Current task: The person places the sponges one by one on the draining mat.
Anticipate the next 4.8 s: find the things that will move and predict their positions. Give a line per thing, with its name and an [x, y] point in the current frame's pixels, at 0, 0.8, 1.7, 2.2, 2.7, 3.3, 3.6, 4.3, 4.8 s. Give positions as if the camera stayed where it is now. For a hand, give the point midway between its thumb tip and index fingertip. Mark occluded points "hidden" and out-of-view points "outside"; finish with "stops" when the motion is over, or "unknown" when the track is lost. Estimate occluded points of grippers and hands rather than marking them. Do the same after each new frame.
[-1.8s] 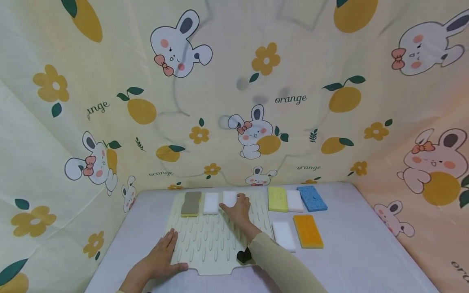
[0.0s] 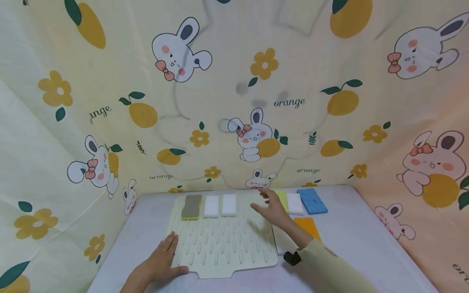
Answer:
blue sponge: [312, 201] [312, 201] [312, 201] [312, 201] [311, 200] [311, 200] [312, 199] [307, 198] [292, 199]
right hand: [259, 197] [291, 198] [316, 199] [318, 202] [317, 204] [318, 204] [321, 204] [314, 201] [299, 203]

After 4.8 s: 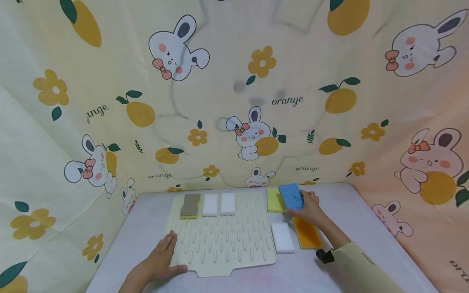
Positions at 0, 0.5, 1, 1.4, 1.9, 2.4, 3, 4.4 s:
blue sponge: [291, 197] [275, 199] [260, 199] [253, 200] [248, 201] stops
right hand: [298, 201] [282, 202] [266, 202] [258, 203] [253, 204] [253, 205] [253, 207] [299, 216]

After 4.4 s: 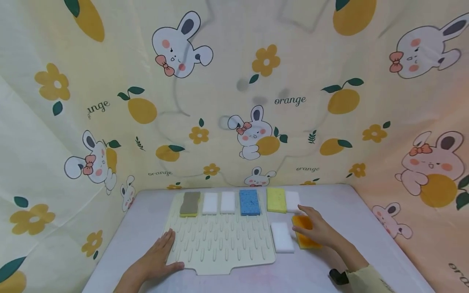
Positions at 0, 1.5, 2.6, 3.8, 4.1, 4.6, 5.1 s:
orange sponge: [306, 232] [306, 232] [293, 223] [255, 222] [244, 224] [228, 226] [213, 229]
right hand: [299, 216] [313, 232] [301, 223] [263, 222] [251, 224] [236, 226] [221, 227]

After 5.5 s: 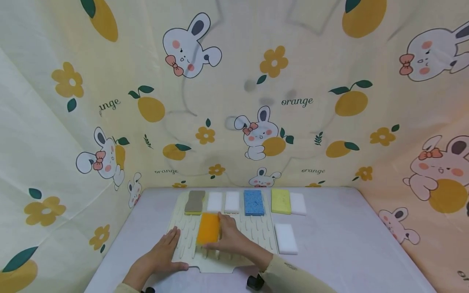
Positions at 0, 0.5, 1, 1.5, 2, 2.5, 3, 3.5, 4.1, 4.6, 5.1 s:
orange sponge: [209, 229] [201, 232] [196, 233] [193, 234] stops
right hand: [216, 228] [209, 230] [204, 231] [201, 232] [199, 232] [199, 231] [205, 230] [219, 225] [236, 225] [253, 224] [273, 225]

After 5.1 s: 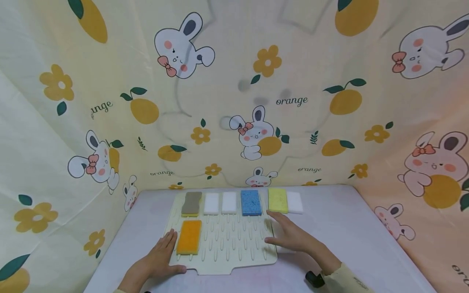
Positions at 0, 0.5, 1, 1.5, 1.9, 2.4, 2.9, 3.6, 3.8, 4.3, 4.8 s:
white sponge: [284, 237] [284, 237] [284, 237] [284, 238] [285, 236] [275, 233] [259, 233] [242, 233] [239, 233] [230, 233] [220, 235]
right hand: [270, 225] [284, 228] [289, 235] [290, 237] [292, 235] [283, 232] [266, 232] [249, 232] [246, 231] [237, 231] [227, 233]

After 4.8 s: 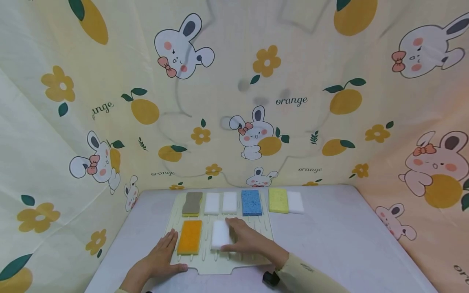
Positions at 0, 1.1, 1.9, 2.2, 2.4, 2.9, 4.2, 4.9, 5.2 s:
white sponge: [221, 234] [211, 237] stops
right hand: [227, 233] [218, 236] [221, 232] [228, 228] [234, 225] [247, 221] [283, 203] [293, 198] [296, 199]

